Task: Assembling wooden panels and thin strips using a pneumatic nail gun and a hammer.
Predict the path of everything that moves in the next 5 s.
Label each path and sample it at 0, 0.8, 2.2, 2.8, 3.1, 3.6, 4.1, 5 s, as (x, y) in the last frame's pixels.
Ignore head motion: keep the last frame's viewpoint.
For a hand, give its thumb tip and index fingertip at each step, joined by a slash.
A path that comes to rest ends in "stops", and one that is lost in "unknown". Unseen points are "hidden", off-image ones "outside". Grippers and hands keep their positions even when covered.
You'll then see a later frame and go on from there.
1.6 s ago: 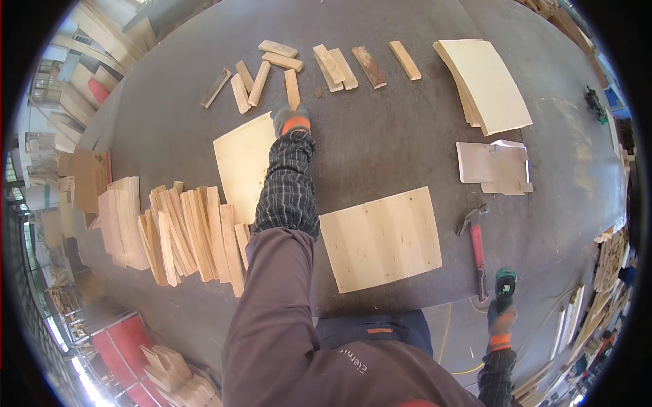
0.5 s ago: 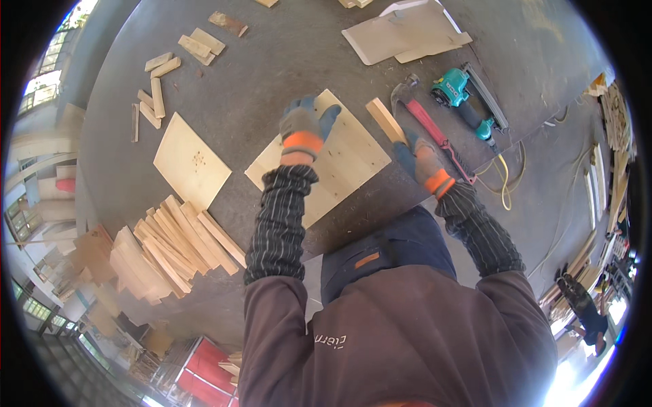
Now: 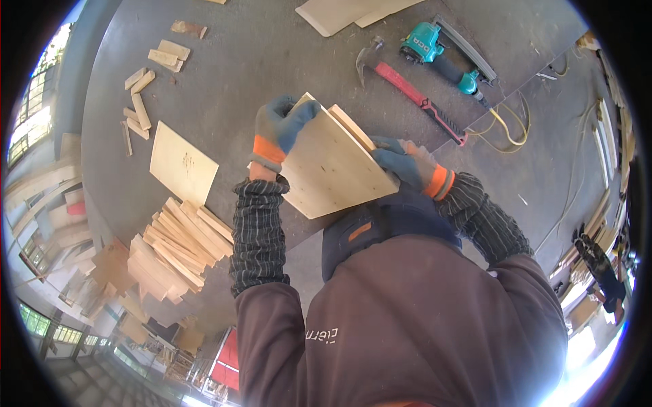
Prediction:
teal pneumatic nail gun: (444, 61) (444, 61) (444, 61) (444, 61) (444, 61) (444, 61) (443, 51) (370, 145)
striped knotty plywood panel: (328, 166) (328, 184) (325, 187) (325, 188) (323, 187) (318, 185) (294, 166) (306, 153)
short wooden strip: (354, 129) (351, 153) (348, 157) (350, 155) (350, 154) (346, 151) hidden hidden
left hand: (316, 105)/(309, 112) (331, 116)/(320, 124) (333, 126)/(322, 133) (339, 125)/(330, 131) (339, 125)/(329, 132) (321, 142)/(324, 126) (298, 118)/(292, 109) (303, 107)/(293, 100)
right hand: (377, 154)/(364, 146) (367, 169)/(354, 163) (368, 190)/(358, 170) (369, 195)/(370, 157) (371, 195)/(371, 159) (371, 191)/(371, 155) (449, 68)/(454, 39) (380, 170)/(381, 158)

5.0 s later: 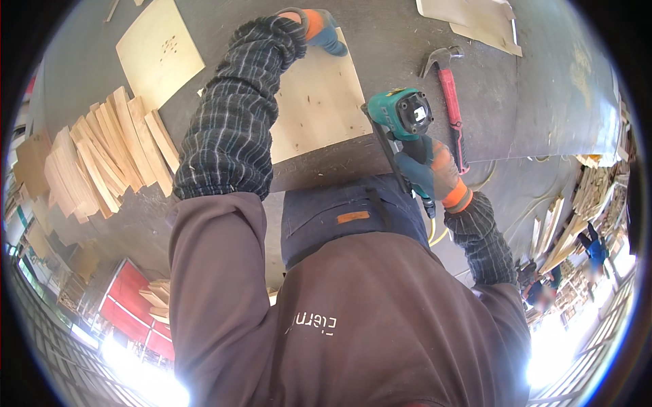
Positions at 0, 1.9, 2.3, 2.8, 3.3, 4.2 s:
teal pneumatic nail gun: (403, 130) (397, 117) (402, 131) (503, 96) (498, 82) (499, 101)
striped knotty plywood panel: (311, 100) (323, 100) (314, 98) (297, 73) (329, 62) (329, 62)
left hand: (343, 53)/(331, 40) (337, 47)/(331, 34) (340, 50)/(333, 37) (222, 68)/(231, 64) (268, 131)/(264, 128) (162, 167)/(146, 173)
right hand: (403, 159)/(402, 148) (397, 146)/(394, 130) (405, 160)/(402, 142) (502, 113)/(506, 108) (496, 103)/(502, 97) (423, 113)/(432, 91)

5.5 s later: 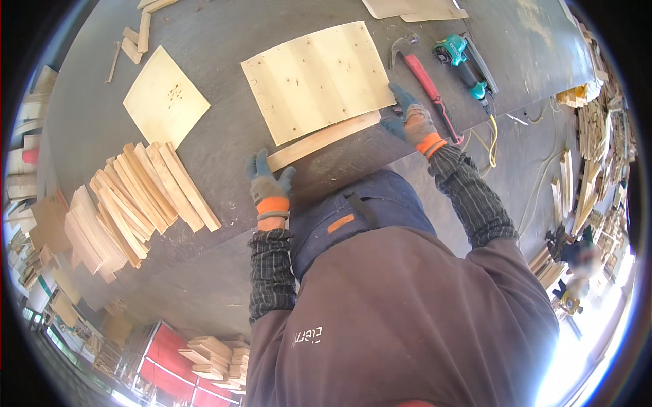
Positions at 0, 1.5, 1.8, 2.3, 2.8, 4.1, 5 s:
long wooden strip: (324, 138) (346, 171) (230, 173) (155, 188) stops
long wooden strip: (140, 201) (140, 201) (140, 201) (140, 201) (143, 205) (139, 194) (326, 144)
left hand: (287, 164)/(266, 151) (309, 199)/(294, 186) (246, 217)/(234, 218) (171, 223)/(162, 236) (173, 222)/(165, 232) (165, 214)/(154, 220) (291, 166)/(264, 148)
right hand: (387, 117)/(394, 88) (401, 146)/(401, 112) (359, 134)/(346, 97) (376, 131)/(365, 102) (386, 133)/(376, 106) (405, 131)/(397, 107) (390, 136)/(405, 100)

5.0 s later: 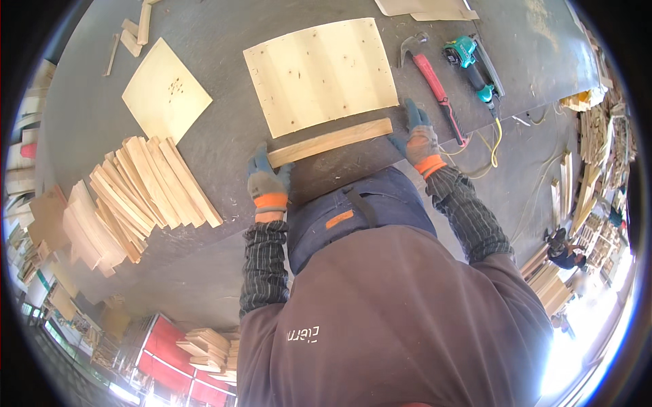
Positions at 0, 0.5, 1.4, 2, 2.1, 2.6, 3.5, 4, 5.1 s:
long wooden strip: (330, 141) (330, 117) (332, 120) hidden hidden hidden hidden hidden hidden
left hand: (293, 163)/(266, 144) (288, 138)/(268, 122) (281, 136)/(270, 122) (278, 131)/(268, 129) (278, 131)/(265, 129) (279, 131)/(262, 124) (278, 128)/(263, 119) (276, 127)/(263, 119) (360, 116)/(361, 87)
right hand: (394, 134)/(411, 99) (389, 111)/(396, 89) (404, 114)/(405, 111) (402, 108)/(399, 100) (401, 110)/(399, 101) (405, 107)/(406, 109) (401, 107)/(401, 108) (390, 106)/(395, 108) (454, 81)/(464, 70)

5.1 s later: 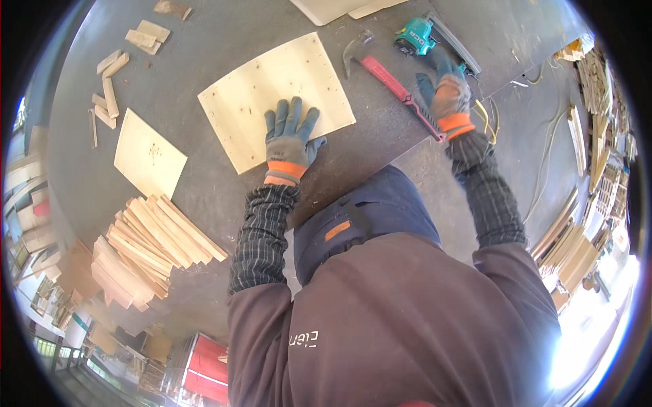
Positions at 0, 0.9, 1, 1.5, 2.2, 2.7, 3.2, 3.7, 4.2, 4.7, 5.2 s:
teal pneumatic nail gun: (433, 48) (387, 132) (386, 131) (363, 144) (261, 173) (283, 162) (332, 147) (369, 134) (424, 49) (398, 58) (398, 58)
striped knotty plywood panel: (275, 99) (275, 102) (274, 102) (263, 113) (266, 108) (271, 106) (276, 104) (276, 101) (279, 99) (277, 112) outside
left hand: (326, 139)/(318, 111) (326, 137)/(321, 110) (327, 138)/(321, 110) (320, 143)/(313, 113) (253, 165)/(245, 146) unknown
right hand: (417, 76)/(427, 59) (392, 152)/(392, 142) (391, 154)/(391, 143) (373, 159)/(368, 146) (281, 179)/(282, 164) (304, 171)/(303, 158) (349, 159)/(347, 147) (381, 148)/(378, 136) (436, 64)/(439, 61) (338, 117)/(351, 100) outside

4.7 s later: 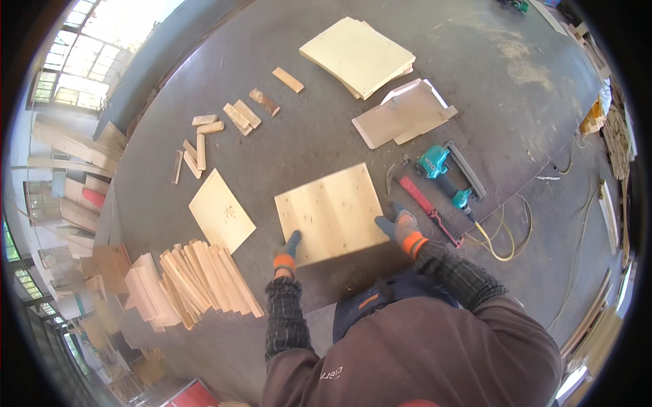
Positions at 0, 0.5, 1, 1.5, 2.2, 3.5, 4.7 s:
striped knotty plywood panel: (330, 213) (348, 89) (316, 79) (316, 79) (316, 79) hidden hidden
pale plywood panel with dark spots: (221, 212) (221, 212) (221, 212) (226, 205) (262, 198) (314, 208) (318, 212)
long wooden strip: (240, 283) (240, 283) (240, 283) (240, 283) (240, 283) (343, 229) hidden
left hand: (297, 233)/(292, 239) (264, 235)/(269, 234) (247, 256)/(239, 258) (246, 242)/(232, 232) (271, 309)/(258, 312) (310, 267)/(297, 257) (306, 269)/(293, 259)
right hand: (375, 224)/(387, 211) (407, 117)/(401, 120) (331, 160)/(333, 160) (248, 224)/(261, 212) (283, 203)/(287, 204) (315, 249)/(317, 248) (375, 207)/(376, 197)

